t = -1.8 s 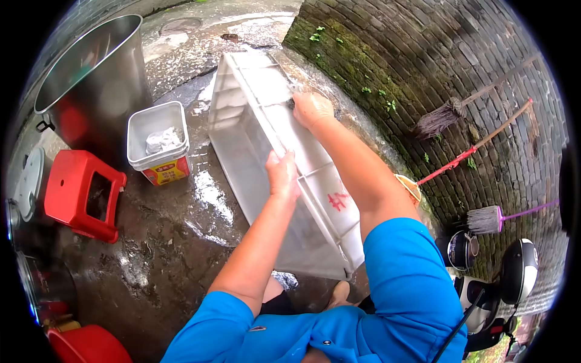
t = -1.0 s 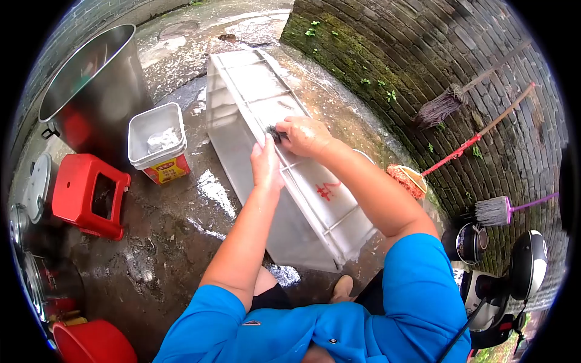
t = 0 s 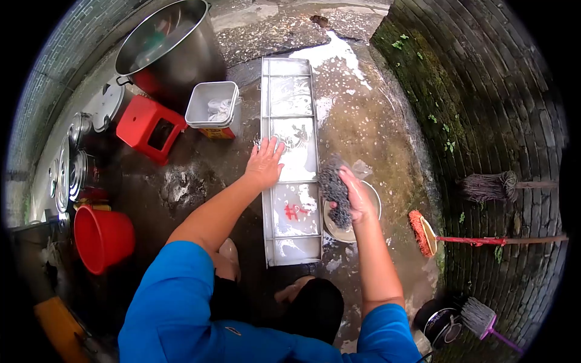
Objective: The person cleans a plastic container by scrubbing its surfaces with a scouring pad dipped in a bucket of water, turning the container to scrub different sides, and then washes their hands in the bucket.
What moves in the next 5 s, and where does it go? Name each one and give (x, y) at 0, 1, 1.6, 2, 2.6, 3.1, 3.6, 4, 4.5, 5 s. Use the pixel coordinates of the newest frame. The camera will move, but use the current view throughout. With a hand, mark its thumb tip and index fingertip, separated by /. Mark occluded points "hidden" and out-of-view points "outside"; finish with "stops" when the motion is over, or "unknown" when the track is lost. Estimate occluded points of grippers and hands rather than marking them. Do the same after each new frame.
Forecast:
large translucent white plastic container: (290, 163) (278, 133) (279, 134) (282, 135) (301, 99) (348, 16) (361, 71) (358, 75) (359, 68) (350, 68)
gray steel wool scouring pad: (334, 191) (282, 85) (279, 92) (291, 109) (336, 200) (378, 205) (342, 162) (354, 156) (370, 151) (373, 194)
left hand: (281, 165)/(280, 144) (264, 107)/(263, 117) (266, 109)/(265, 118) (268, 104)/(267, 112) (290, 25)/(301, 44) (330, 41)/(331, 57) (344, 113)/(338, 114) (343, 118)/(338, 112) (350, 115)/(346, 107) (324, 115)/(313, 61)
right hand: (340, 170)/(333, 166) (285, 88)/(286, 83) (281, 97)/(284, 91) (295, 113)/(299, 109) (340, 192)/(342, 191) (381, 205)/(381, 203) (338, 151)/(349, 156) (349, 147)/(358, 152) (366, 146)/(372, 148) (373, 189)/(374, 188)

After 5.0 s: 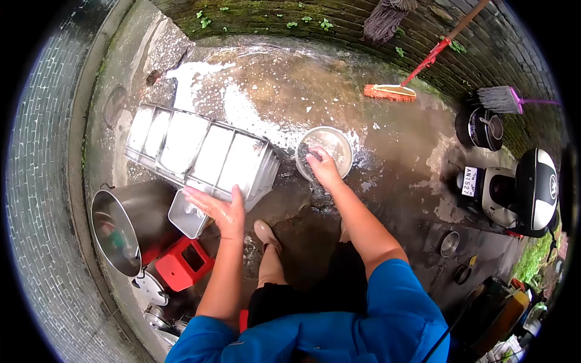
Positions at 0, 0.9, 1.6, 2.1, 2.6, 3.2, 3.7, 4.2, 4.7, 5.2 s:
large translucent white plastic container: (200, 152) (202, 145) (205, 139) (208, 139) (225, 162) (255, 284) (302, 307) (302, 323) stops
gray steel wool scouring pad: (310, 156) (294, 164) (326, 137) (399, 159) (408, 161) (367, 130) (329, 140) (289, 171) (269, 273) (232, 266)
left hand: (229, 187)/(187, 188) (240, 188)/(215, 164) (244, 181)/(210, 163) (218, 176)/(219, 176) (238, 219)/(238, 215) (289, 342)/(285, 337) (296, 325)/(294, 323) (282, 354)/(276, 348) outside/(303, 353) outside
right hand: (306, 156)/(307, 151) (294, 152)/(285, 140) (331, 117)/(327, 117) (397, 136)/(389, 142) (401, 144)/(395, 147) (351, 118)/(353, 131) (311, 128)/(312, 143) (282, 172)/(262, 149) (263, 276)/(239, 257) (449, 171)/(443, 159)

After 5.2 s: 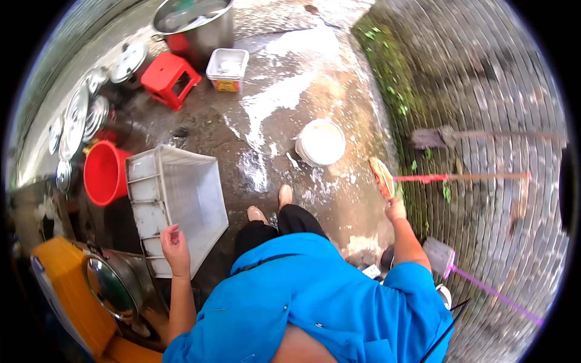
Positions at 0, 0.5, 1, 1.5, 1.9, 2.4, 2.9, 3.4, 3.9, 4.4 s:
gray steel wool scouring pad: (180, 133) (180, 133) (180, 133) (180, 133) (180, 133) (180, 133) (180, 133) (225, 116) (287, 99) (323, 131)
left hand: (180, 233)/(176, 227) (243, 177)/(242, 177) (325, 181)/(320, 175) (307, 134)/(302, 126) (312, 120)/(314, 121) (314, 124)/(316, 121) (331, 102)/(332, 105) (191, 111)/(176, 110) (283, 98)/(285, 94) (317, 118)/(318, 109)
right hand: (387, 207)/(389, 200) (418, 215)/(418, 215) (352, 183)/(350, 182) (315, 159)/(317, 157) (318, 115)/(316, 113) (319, 141)/(320, 133) (326, 94)/(323, 99) (334, 129)/(335, 128) (327, 105)/(320, 103) (324, 128)/(325, 126)

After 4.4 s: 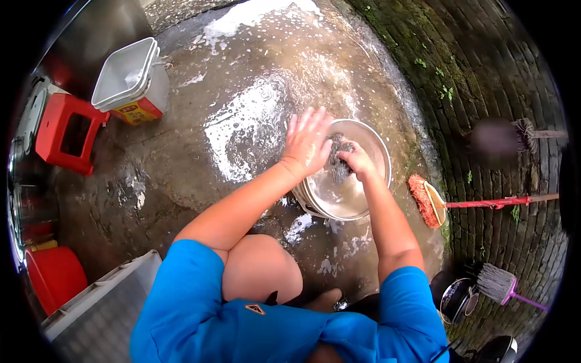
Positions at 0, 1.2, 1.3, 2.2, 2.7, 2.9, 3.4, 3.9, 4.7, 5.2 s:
gray steel wool scouring pad: (339, 158) (341, 107) (363, 108) (382, 136) (373, 160) (370, 169) (361, 190) (339, 129) (366, 145) (380, 154)
left hand: (328, 137)/(328, 114) (313, 156)/(290, 124) (315, 157)/(294, 126) (318, 137)/(317, 112) (329, 122)/(333, 114) (328, 122)/(332, 114) (321, 129)/(331, 114) (329, 123)/(333, 114) stops
right hand: (338, 151)/(339, 144) (346, 121)/(345, 106) (364, 124)/(368, 112) (386, 152)/(390, 136) (305, 148)/(299, 152) (316, 145)/(307, 148) (368, 192)/(371, 185) (355, 114)/(344, 110) (309, 151)/(301, 153) (362, 173)/(357, 163)

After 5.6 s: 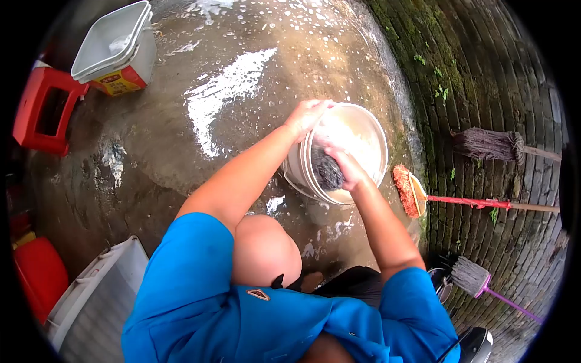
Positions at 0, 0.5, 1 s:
gray steel wool scouring pad: (326, 169) (313, 108) (332, 96)
left hand: (329, 105)/(333, 106) (286, 107)/(314, 112) (313, 110)/(309, 104)
right hand: (325, 151)/(316, 140) (315, 117)/(321, 112) (332, 97)/(336, 92)

